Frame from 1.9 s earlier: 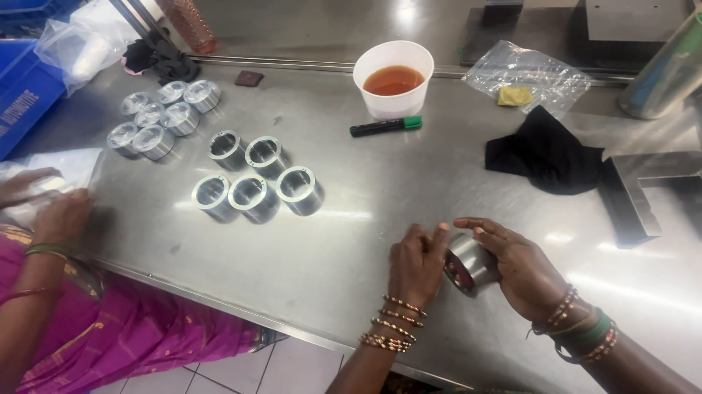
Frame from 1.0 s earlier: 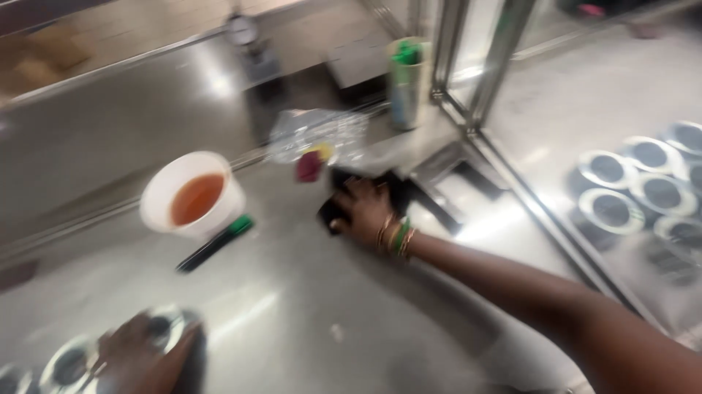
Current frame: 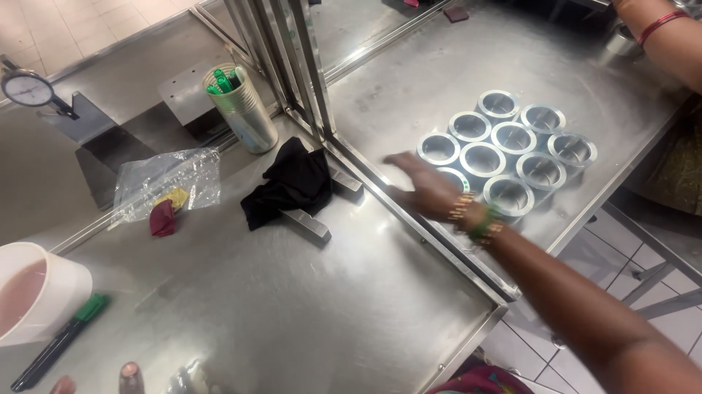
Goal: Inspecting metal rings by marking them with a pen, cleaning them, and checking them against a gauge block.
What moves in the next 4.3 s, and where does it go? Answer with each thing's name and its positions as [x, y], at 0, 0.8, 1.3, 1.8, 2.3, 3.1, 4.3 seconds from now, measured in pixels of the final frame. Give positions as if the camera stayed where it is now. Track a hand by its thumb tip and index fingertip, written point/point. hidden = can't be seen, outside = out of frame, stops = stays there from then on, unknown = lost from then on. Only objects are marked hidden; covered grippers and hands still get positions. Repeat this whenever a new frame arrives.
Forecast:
black cloth: [290, 184] [290, 184] [290, 181] [238, 188] stops
metal ring: [451, 182] [361, 230] [338, 213] [320, 204] [347, 219] [223, 330] [223, 330]
metal ring: [439, 150] [439, 150] [439, 150] [439, 150] [419, 165] [337, 204] [242, 269]
metal ring: [483, 160] [483, 160] [483, 160] [483, 160] [483, 160] [496, 161] [343, 204]
left hand: [153, 364]/[108, 362] [250, 294]/[213, 287] [255, 190]/[254, 198] [355, 214]/[316, 190] [381, 226]/[360, 227] [378, 222]/[349, 204] [380, 222]/[358, 213]
right hand: [384, 194]/[381, 163] [369, 255]/[377, 250] [345, 235]/[354, 235] [385, 196]/[381, 175] [420, 188]/[420, 183] [450, 184]/[458, 162] [487, 211]/[505, 187]

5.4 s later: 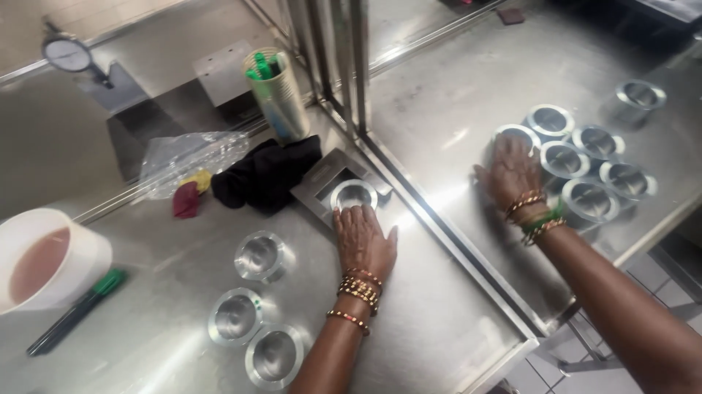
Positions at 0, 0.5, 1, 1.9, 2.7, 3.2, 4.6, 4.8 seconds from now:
metal ring: [353, 199] [324, 278] [222, 311] stops
metal ring: [516, 143] [404, 227] [363, 200] [314, 273] [270, 275] stops
metal ring: [550, 121] [550, 121] [550, 121] [372, 216] [373, 214] hidden outside outside
metal ring: [564, 160] [564, 160] [564, 160] [564, 160] [517, 180] [359, 213] [362, 218] [367, 230]
metal ring: [590, 200] [590, 200] [590, 200] [590, 200] [590, 200] [590, 200] [421, 198] [438, 217]
left hand: [395, 230]/[368, 208] [351, 297]/[340, 289] [371, 241]/[339, 216] [337, 286]/[323, 285] [403, 239]/[384, 227] [338, 339]/[316, 329] [398, 222]/[378, 225] [403, 243]/[382, 245]
right hand: [477, 170]/[488, 150] [410, 247]/[415, 247] [427, 169]/[429, 147] [379, 238]/[383, 238] [507, 191]/[519, 197] [362, 236]/[367, 236] [420, 221]/[420, 210] [435, 241]/[435, 233]

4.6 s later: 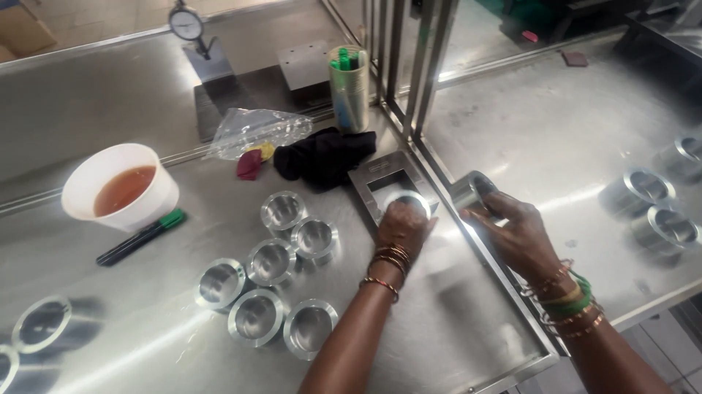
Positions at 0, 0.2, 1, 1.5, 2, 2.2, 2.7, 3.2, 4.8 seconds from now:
metal ring: [407, 208] [409, 221] [316, 289] [212, 309] stops
metal ring: [473, 194] [484, 215] [413, 201] [415, 194] [382, 308] [340, 347] [298, 357] [244, 370] [244, 370]
metal ring: [667, 230] [667, 230] [667, 230] [696, 230] [470, 234] [428, 225] [423, 193] [382, 277] [265, 309]
metal ring: [644, 189] [644, 189] [644, 189] [644, 189] [644, 189] [644, 189] [644, 189] [538, 207] [398, 223]
metal ring: [686, 156] [686, 156] [686, 156] [686, 156] [686, 156] [686, 156] [686, 156] [686, 156] [635, 173]
left hand: [438, 221]/[417, 220] [440, 241]/[419, 239] [349, 295]/[325, 289] [428, 226]/[409, 200] [398, 337]/[376, 314] [365, 367]/[342, 343] [429, 242]/[407, 203] [386, 314]/[382, 289] [424, 252]/[408, 240]
right hand: [467, 217]/[467, 208] [478, 238]/[477, 232] [401, 229]/[411, 229] [629, 228]/[653, 232] [463, 264]/[459, 258] [413, 250]/[423, 253] [536, 174]/[546, 155] [537, 229]/[533, 221] [601, 184]/[605, 193]

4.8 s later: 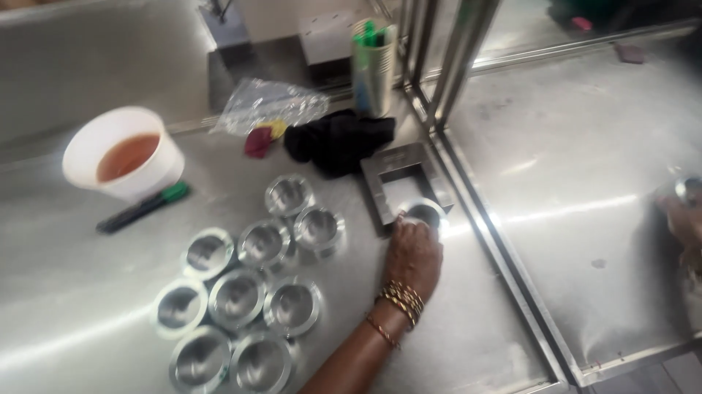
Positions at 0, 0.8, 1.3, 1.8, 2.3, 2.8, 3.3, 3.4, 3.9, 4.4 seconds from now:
black and green marker pen: [143, 209] [143, 209] [143, 209] [161, 179] [166, 182] [209, 327] [280, 246] [280, 227] [185, 247] [171, 245]
green marker cap: [175, 193] [175, 193] [175, 193] [183, 167] [185, 161] hidden hidden hidden hidden hidden
metal ring: [422, 217] [339, 320] [307, 327] stops
metal ring: [688, 193] [407, 184] [420, 190] [368, 244] [360, 248] stops
left hand: [444, 249]/[429, 234] [370, 346]/[356, 332] [145, 256]/[105, 248] [152, 207]/[134, 190] [158, 216]/[151, 196] [186, 326]/[177, 305] [204, 306]/[231, 295] [125, 302]/[153, 276] [57, 257]/[112, 268] [62, 250]/[104, 276]
right hand: [646, 200]/[648, 210] [406, 209]/[415, 207] [412, 214]/[419, 214] [362, 262]/[369, 242] [285, 278]/[282, 255] [217, 332]/[193, 295] [251, 266]/[261, 284] [247, 244]/[258, 264] [160, 272]/[177, 266] [153, 268]/[173, 265]

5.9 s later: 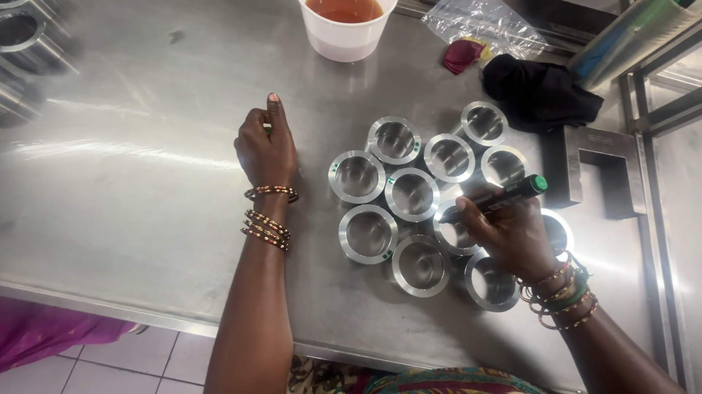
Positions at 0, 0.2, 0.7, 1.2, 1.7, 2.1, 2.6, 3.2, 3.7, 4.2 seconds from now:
black and green marker pen: [494, 201] [488, 199] [496, 208] [434, 238] [527, 263] [519, 250] [536, 140] [495, 113] [475, 88] [508, 65]
left hand: [274, 93]/[280, 132] [277, 92]/[282, 130] [281, 90]/[285, 125] [278, 90]/[283, 126] [278, 92]/[280, 125] [276, 93]/[278, 127] [274, 89]/[278, 121] [278, 85]/[282, 117] stops
right hand: [458, 202]/[458, 214] [456, 202]/[457, 210] [460, 209]/[460, 217] [405, 246]/[407, 239] [492, 264]/[486, 262] [492, 248]/[492, 257] [509, 139]/[505, 152] [471, 112]/[472, 134] [453, 93]/[460, 120] [480, 71]/[488, 94]

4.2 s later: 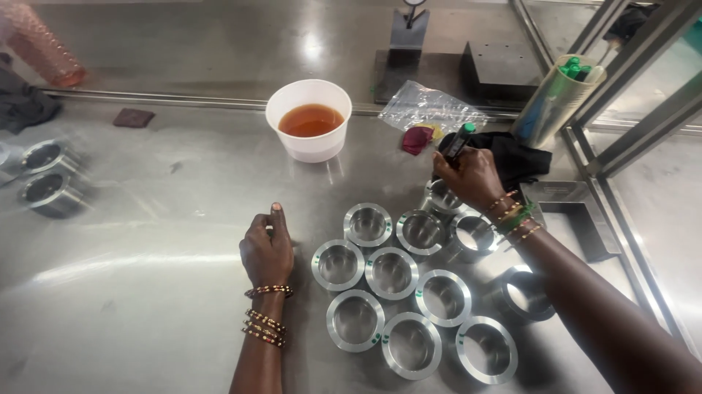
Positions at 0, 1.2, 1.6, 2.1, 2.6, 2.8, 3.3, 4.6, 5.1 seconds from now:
maroon cleaning pad: [416, 139] [416, 139] [416, 139] [416, 139] [416, 139] [416, 139] [416, 139] [315, 115] [368, 101]
black and green marker pen: [453, 148] [575, 256] [483, 252] [403, 323] [354, 377] [353, 359] [360, 181] stops
green marker cap: hidden hidden [356, 298] [318, 345] [280, 393] [299, 318] [334, 174] stops
left hand: [278, 203]/[282, 226] [266, 210]/[277, 231] [339, 286]/[385, 269] [364, 368]/[395, 302] [314, 365]/[302, 329] [292, 305]/[283, 277] [213, 190]/[220, 190] [241, 184]/[250, 194] [320, 288]/[332, 239]
right hand: [432, 157]/[445, 172] [541, 255]/[540, 277] [448, 272]/[437, 272] [369, 354]/[360, 342] [363, 384]/[343, 359] [343, 377]/[312, 362] [389, 169]/[396, 149] [322, 114]/[320, 110] [380, 93]/[379, 92]

